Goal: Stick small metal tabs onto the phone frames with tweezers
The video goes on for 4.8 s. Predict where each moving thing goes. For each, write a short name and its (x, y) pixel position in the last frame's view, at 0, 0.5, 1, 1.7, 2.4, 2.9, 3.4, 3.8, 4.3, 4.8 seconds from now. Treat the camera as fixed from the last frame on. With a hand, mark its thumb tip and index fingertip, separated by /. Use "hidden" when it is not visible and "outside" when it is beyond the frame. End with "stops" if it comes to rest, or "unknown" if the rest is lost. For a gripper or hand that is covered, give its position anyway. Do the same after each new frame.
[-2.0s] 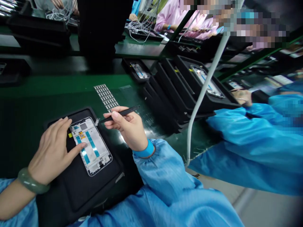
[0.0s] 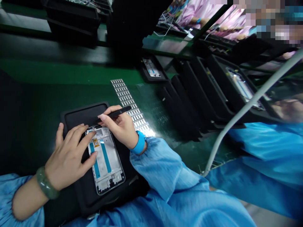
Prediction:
black tweezers: (113, 115) (107, 118) (105, 119) (98, 126) (104, 119) (101, 122) (101, 119) (104, 118) (106, 118) (186, 111)
right hand: (101, 117)/(104, 115) (98, 120)/(99, 118) (97, 122)/(97, 120) (93, 127)/(90, 125) (95, 122)/(97, 119) (93, 124)/(94, 122) (93, 122)/(94, 121) (96, 120)/(97, 119) (96, 122)/(96, 120) (161, 108)/(160, 104)

